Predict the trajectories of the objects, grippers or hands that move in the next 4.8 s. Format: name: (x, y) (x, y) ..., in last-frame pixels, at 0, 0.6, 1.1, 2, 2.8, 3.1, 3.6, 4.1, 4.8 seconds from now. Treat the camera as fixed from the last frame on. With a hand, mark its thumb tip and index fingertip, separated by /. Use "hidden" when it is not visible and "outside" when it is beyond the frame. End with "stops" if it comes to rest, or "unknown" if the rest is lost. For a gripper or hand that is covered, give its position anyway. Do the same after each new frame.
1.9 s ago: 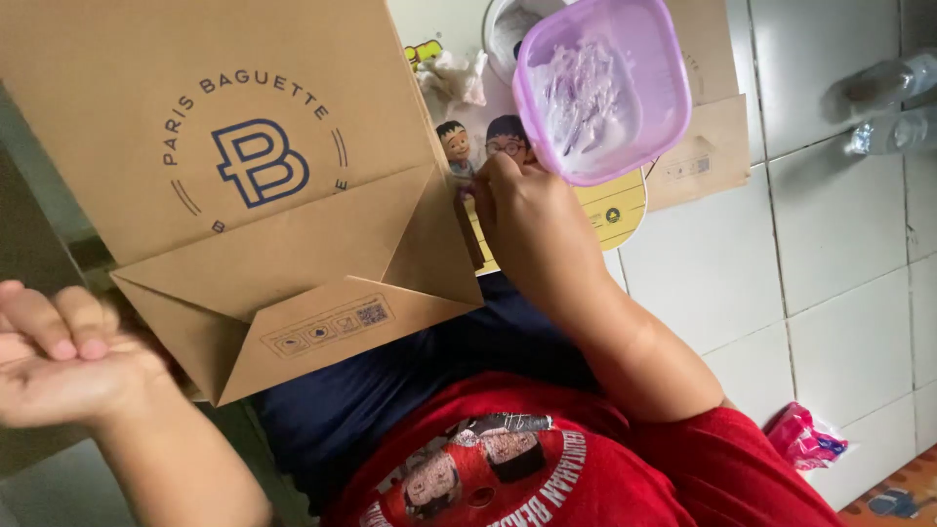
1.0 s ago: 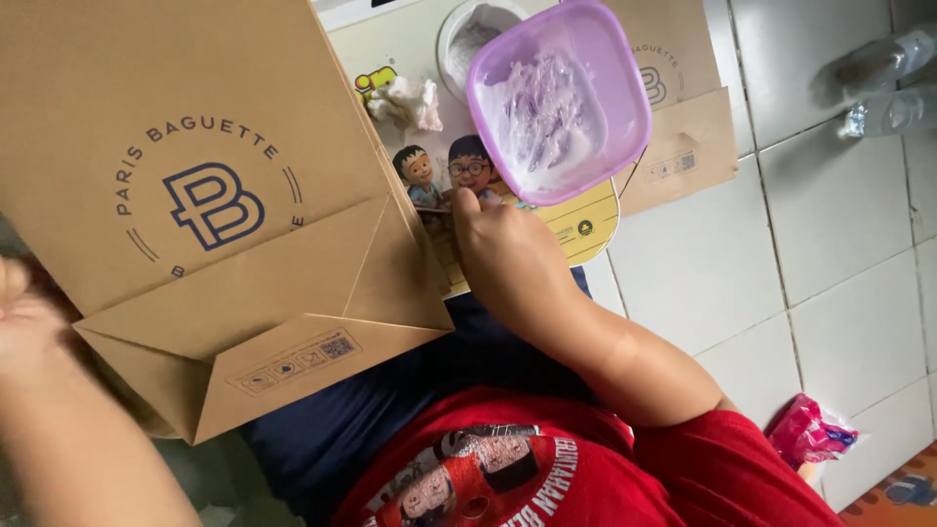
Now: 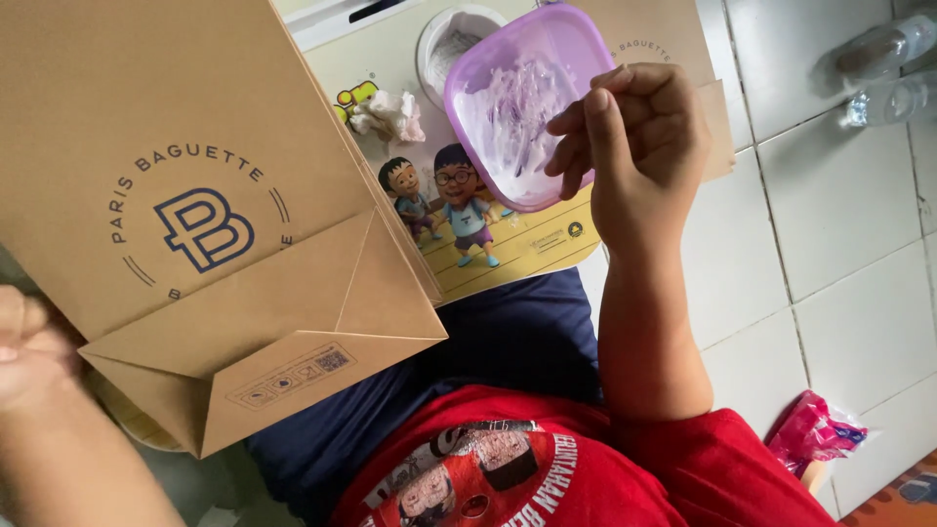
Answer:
brown Paris Baguette paper bag: (205, 234) (205, 234) (205, 234) (196, 281) (223, 256) (237, 249) (207, 294) (197, 293) (209, 299)
wooden glue swab stick: (612, 73) (532, 40) stops
left hand: (54, 367)/outside outside outside (230, 379)/(201, 344) (138, 197)/(125, 191) (270, 292)/(139, 216) (59, 410)/outside (22, 422)/(60, 297) (25, 420)/(66, 293)
right hand: (597, 89)/(604, 98) (424, 154)/(429, 150) (334, 155)/(334, 148) (286, 406)/(249, 373) (321, 356)/(293, 339) (307, 345)/(273, 326) (270, 339)/(213, 342) (255, 357)/(270, 316) (327, 257)/(315, 292)

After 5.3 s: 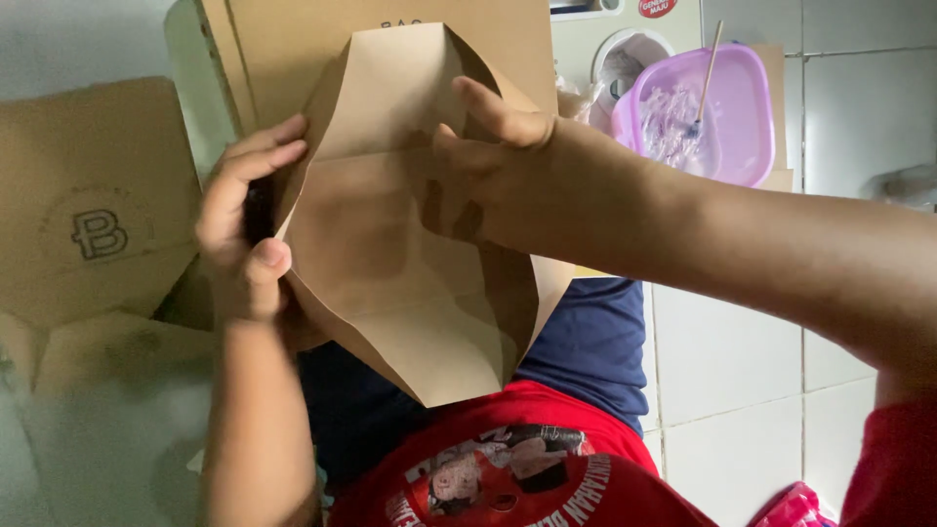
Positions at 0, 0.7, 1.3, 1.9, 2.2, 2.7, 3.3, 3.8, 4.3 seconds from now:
left hand: (276, 247)/(297, 151) (238, 248)/(273, 149) (224, 253)/(276, 156) stops
right hand: (524, 176)/(467, 186) (605, 198)/(627, 204) (548, 213)/(503, 140) (445, 281)/(354, 204) (456, 293)/(345, 206) (455, 291)/(346, 209) (483, 277)/(364, 195) (481, 273)/(364, 192) (478, 274)/(389, 164)

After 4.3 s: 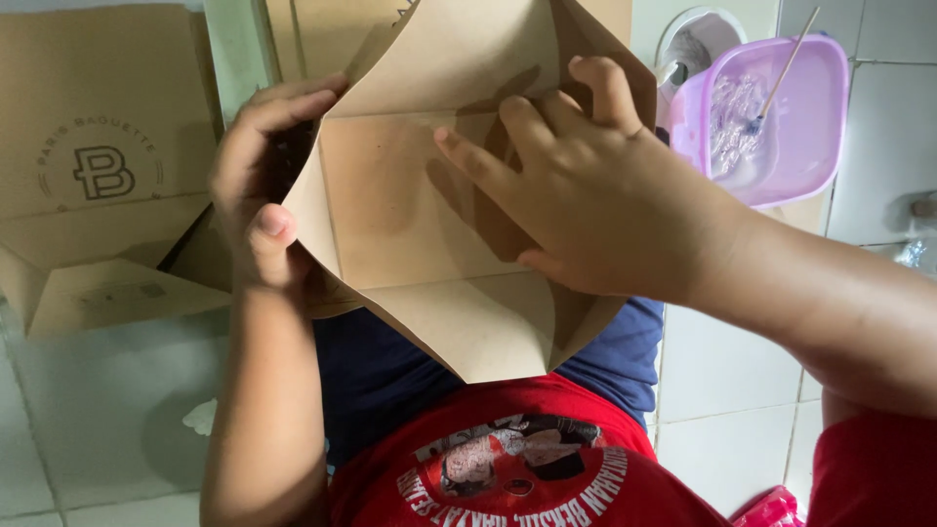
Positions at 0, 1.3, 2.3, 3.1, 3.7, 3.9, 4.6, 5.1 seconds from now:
left hand: (277, 214)/(327, 106) (280, 212)/(329, 104) (279, 216)/(326, 104) (279, 216)/(325, 107) (306, 225)/(335, 102) (303, 222)/(342, 102) (278, 215)/(326, 103) (286, 216)/(333, 97)
right hand: (518, 260)/(442, 132) (527, 260)/(435, 149) (516, 192)/(482, 173) (521, 245)/(435, 168) (626, 152)/(564, 195) (673, 190)/(635, 235) (697, 188)/(695, 235) (629, 214)/(599, 237)

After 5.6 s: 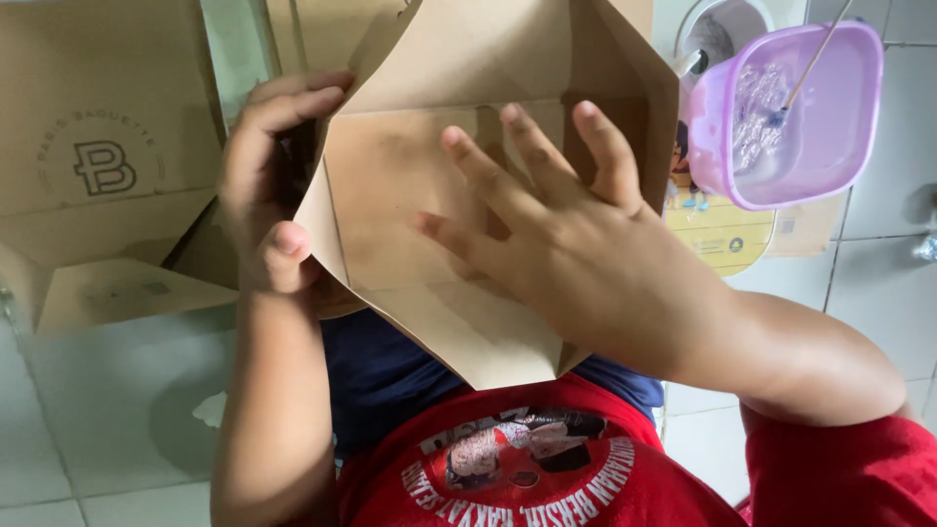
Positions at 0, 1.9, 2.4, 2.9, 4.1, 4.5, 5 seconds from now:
brown Paris Baguette paper bag: (483, 176) (482, 188) (449, 187) (455, 163) stops
wooden glue swab stick: (815, 56) hidden (888, 107) (883, 99) (855, 178) (842, 176) (839, 158)
purple plastic glue container: (788, 116) (788, 116) (788, 116) (788, 116) (765, 114) (769, 121) (773, 123)
left hand: (290, 234)/(329, 103) (327, 253)/(320, 114) (298, 242)/(281, 135) unknown

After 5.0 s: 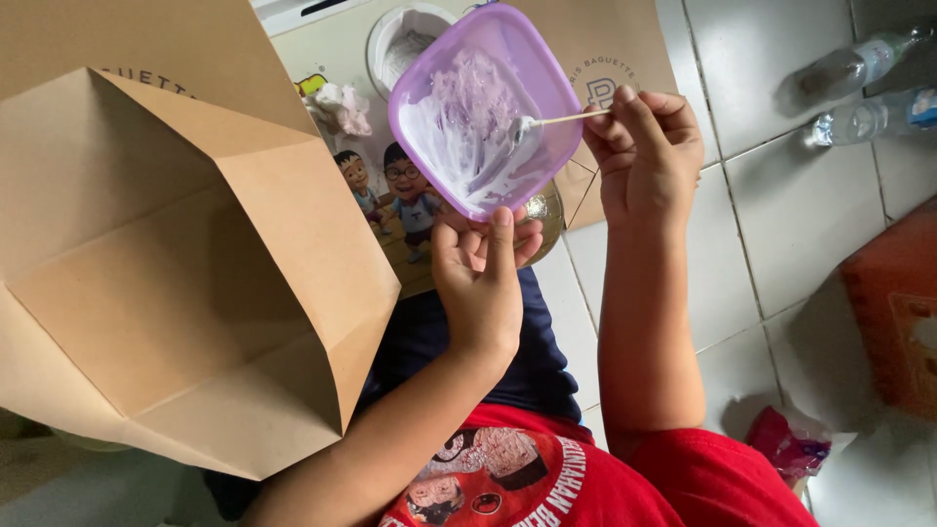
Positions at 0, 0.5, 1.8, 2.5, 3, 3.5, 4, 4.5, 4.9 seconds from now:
brown Paris Baguette paper bag: (173, 263) (173, 263) (185, 251) (207, 245) (212, 246) (221, 243) (239, 238) (224, 240) (210, 242)
wooden glue swab stick: (574, 117) (610, 81) outside (45, 378) (37, 385) (20, 333) (69, 413) (71, 415) (54, 421)
purple plastic glue container: (485, 113) (472, 104) (370, 156) stops
left hand: (502, 213)/(490, 213) (505, 208)/(494, 211) (312, 378)/(288, 335) (335, 388)/(326, 376) (343, 387)/(357, 384) (338, 376)/(311, 329) (350, 382)/(366, 370) (345, 392)/(367, 403) (311, 388)/(340, 388)
right hand: (624, 93)/(644, 105) (649, 60)/(660, 81) outside (40, 378)/(44, 378) (47, 399)/(87, 383) (18, 337)/(63, 322) (74, 418)/(105, 409) (76, 422)/(109, 410) (51, 428)/(80, 421)

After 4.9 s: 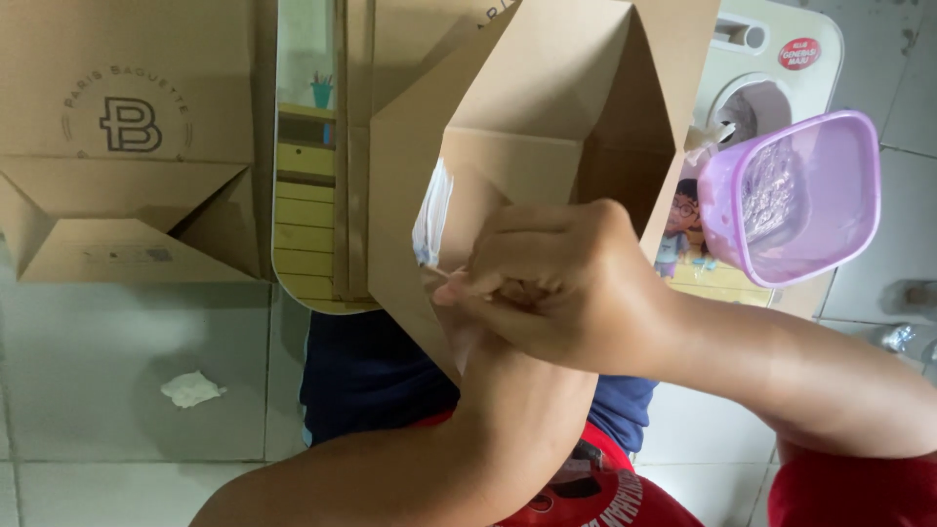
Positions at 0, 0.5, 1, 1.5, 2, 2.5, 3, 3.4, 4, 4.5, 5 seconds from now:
brown Paris Baguette paper bag: (524, 168) (523, 169) (522, 165) (521, 164) (521, 166) (518, 161) (519, 161) (518, 161) (520, 162) (518, 167) (507, 155)
wooden glue swab stick: (451, 277) (459, 281) (461, 245) (460, 259) (461, 254) (457, 226) (459, 226) (479, 209) (463, 196) (612, 185) (858, 170)
left hand: (519, 339)/(558, 354) (530, 338)/(551, 350) (540, 355)/(557, 357) (537, 351)/(556, 362) (545, 333)/(569, 344) (545, 342)/(567, 358) (550, 347)/(569, 359) (561, 341)/(556, 323) (561, 335)/(551, 302) (561, 333)/(543, 311) (544, 339)/(524, 309)
right hand: (446, 282)/(474, 289) (460, 297)/(478, 294) (464, 252)/(513, 261) (483, 252)/(462, 271) (494, 247)/(467, 263) (466, 230)/(469, 244) (463, 241)/(478, 245) (495, 222)/(516, 239) (459, 197)/(477, 192) (671, 128)/(688, 137) (882, 165)/(903, 192)

